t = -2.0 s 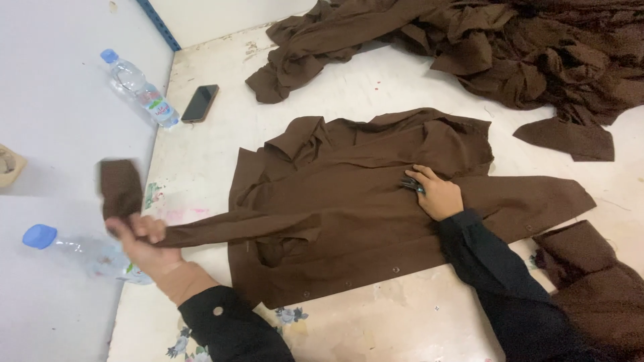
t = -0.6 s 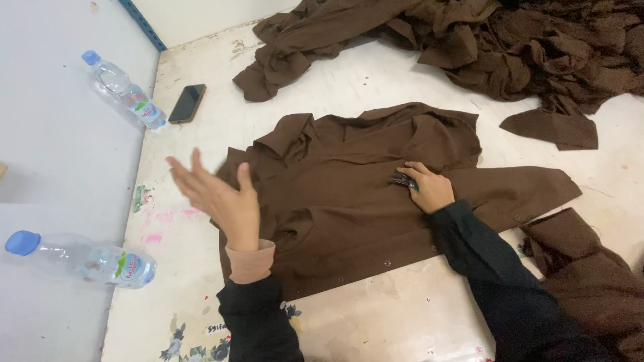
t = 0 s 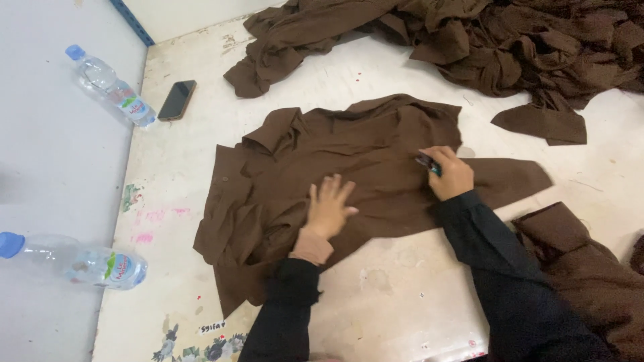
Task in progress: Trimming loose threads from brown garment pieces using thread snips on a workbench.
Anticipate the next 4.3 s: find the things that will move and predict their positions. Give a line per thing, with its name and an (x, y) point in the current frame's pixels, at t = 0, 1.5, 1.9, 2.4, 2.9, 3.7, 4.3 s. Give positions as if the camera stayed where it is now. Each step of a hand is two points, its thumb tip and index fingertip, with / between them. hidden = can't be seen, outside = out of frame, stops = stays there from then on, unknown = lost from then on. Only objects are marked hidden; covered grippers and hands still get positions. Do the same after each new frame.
brown button shirt: (337, 186) (280, 174) (267, 184) (270, 181) (271, 181) (277, 200) (280, 198)
black and teal thread snips: (429, 163) (427, 180) (409, 186) (438, 161) (444, 153) (441, 178) (448, 188)
left hand: (355, 209)/(351, 184) (372, 185)/(373, 196) (345, 188)/(349, 207) (296, 182)/(306, 216) (312, 180)/(322, 186) (333, 199)/(337, 206) (338, 208)/(341, 213)
right hand: (432, 169)/(422, 154) (402, 182)/(403, 190) (377, 187)/(371, 179) (407, 157)/(403, 162) (414, 149)/(408, 154) (413, 182)/(418, 172) (422, 187)/(427, 180)

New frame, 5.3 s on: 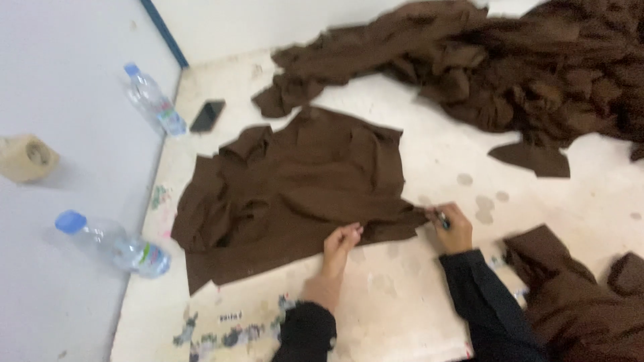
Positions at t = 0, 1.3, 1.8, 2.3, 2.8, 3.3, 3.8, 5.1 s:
brown button shirt: (299, 191) (306, 205) (307, 204) (310, 206) (308, 204) (302, 206) (299, 206) (304, 196)
black and teal thread snips: (441, 218) (428, 246) (428, 245) (430, 247) (429, 247) (430, 250) (429, 252) (402, 235)
left hand: (356, 233)/(357, 236) (361, 242)/(360, 245) (361, 242)/(361, 245) (364, 243)/(364, 247) (364, 243)/(365, 247) (364, 245)/(365, 249) (364, 247)/(365, 250) (357, 238)/(360, 241)
right hand: (427, 214)/(432, 211) (411, 239)/(415, 236) (413, 242)/(417, 236) (416, 242)/(419, 236) (415, 241)/(418, 238) (414, 246)/(416, 241) (412, 248)/(414, 244) (382, 232)/(381, 223)

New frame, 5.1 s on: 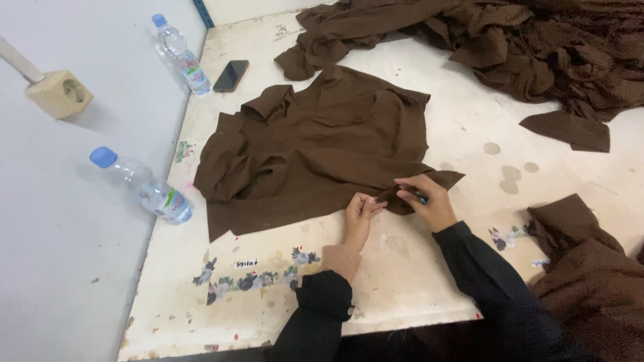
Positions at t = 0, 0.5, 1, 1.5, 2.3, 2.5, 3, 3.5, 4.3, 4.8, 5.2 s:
brown button shirt: (320, 151) (328, 148) (332, 145) (333, 146) (336, 135) (337, 136) (334, 139) (335, 137) (336, 144) (332, 150) (334, 149)
black and teal thread snips: (417, 194) (405, 200) (415, 196) (425, 196) (415, 204) (415, 206) (416, 208) (418, 206) (450, 191) (437, 193) (423, 192)
left hand: (370, 198)/(373, 201) (373, 194)/(377, 198) (369, 197)/(371, 204) (377, 199)/(379, 207) (392, 201)/(393, 211) (398, 204)/(397, 214) (403, 212)/(401, 221) (400, 211)/(400, 219) (487, 336)/(472, 298) outside (379, 209)/(380, 208)
right hand: (396, 190)/(396, 181) (390, 198)/(387, 191) (396, 192)/(396, 188) (402, 192)/(403, 188) (419, 194)/(401, 205) (408, 203)/(396, 206) (410, 206)/(403, 214) (408, 202)/(398, 207) (429, 183)/(436, 181) (422, 187)/(428, 185) (403, 191)/(412, 191)

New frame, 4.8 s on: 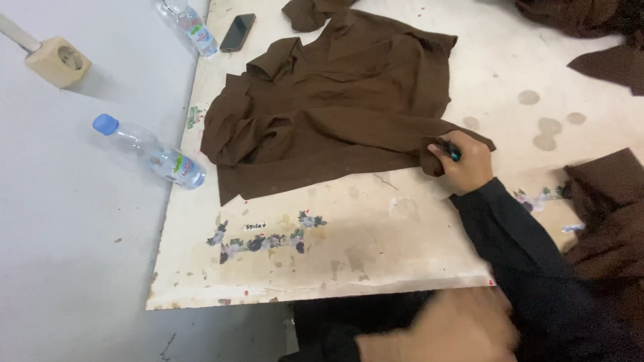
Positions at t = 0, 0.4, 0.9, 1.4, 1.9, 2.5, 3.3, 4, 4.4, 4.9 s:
brown button shirt: (332, 106) (333, 103) (330, 96) (323, 105) (320, 102) (319, 94) (319, 97) (304, 92) (305, 97) (307, 89)
black and teal thread snips: (448, 150) (432, 149) (432, 146) (442, 141) (453, 148) (468, 135) (439, 126) (387, 114) (453, 88) (461, 85)
left hand: (495, 328)/(493, 327) (384, 168)/(385, 168) (386, 156)/(390, 158) (378, 144)/(385, 144) (384, 158)/(382, 159) (378, 158)/(375, 160) (404, 132)/(402, 108) (317, 105)/(314, 99) (281, 99)/(280, 121) (271, 87)/(273, 105)
right hand: (431, 143)/(439, 141) (408, 148)/(419, 148) (410, 152)/(414, 144) (419, 142)/(422, 139) (441, 141)/(440, 140) (456, 120)/(449, 118) (408, 134)/(406, 136) (358, 124)/(357, 124) (417, 96)/(416, 100) (418, 99)/(414, 89)

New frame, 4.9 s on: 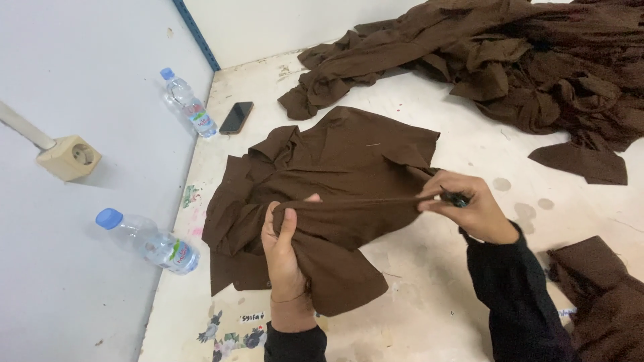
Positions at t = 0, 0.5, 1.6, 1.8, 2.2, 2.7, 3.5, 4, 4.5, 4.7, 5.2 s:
black and teal thread snips: (453, 198) (458, 197) (431, 225) (408, 240) (430, 219) (396, 221) (417, 205) (461, 174) (494, 179) (485, 184) (426, 212)
left hand: (290, 203)/(291, 219) (372, 216)/(372, 209) (366, 217)/(357, 240) (371, 216)/(363, 241) (363, 215)/(354, 238) (364, 218)/(355, 242) (357, 217)/(347, 235) (319, 205)/(318, 226) (357, 205)/(358, 220) (341, 200)/(345, 223) (361, 208)/(375, 215)
right hand: (417, 207)/(413, 199) (430, 185)/(423, 181) (388, 222)/(385, 213) (383, 220)/(381, 220) (394, 224)/(394, 212) (390, 225)/(389, 214) (389, 213)/(389, 203) (439, 169)/(438, 166) (458, 181)/(455, 181) (452, 189)/(450, 193) (397, 226)/(401, 223)

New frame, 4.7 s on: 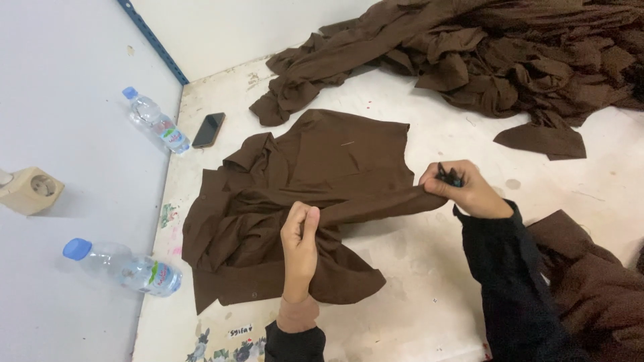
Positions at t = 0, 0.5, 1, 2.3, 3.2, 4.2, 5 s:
brown button shirt: (297, 204) (295, 205) (290, 211) (288, 226) (282, 226) (275, 232) (281, 232)
black and teal thread snips: (449, 176) (396, 209) (394, 199) (395, 210) (428, 178) (421, 181) (444, 171)
left hand: (312, 207)/(318, 229) (332, 212)/(346, 218) (321, 213)/(322, 229) (333, 218)/(351, 221) (348, 231)/(328, 219) (321, 217)/(314, 236) (317, 206)/(311, 228)
right hand: (419, 184)/(418, 188) (370, 226)/(373, 223) (368, 215)/(368, 206) (371, 228)/(371, 217) (413, 167)/(405, 166) (398, 185)/(395, 178) (419, 174)/(416, 174)

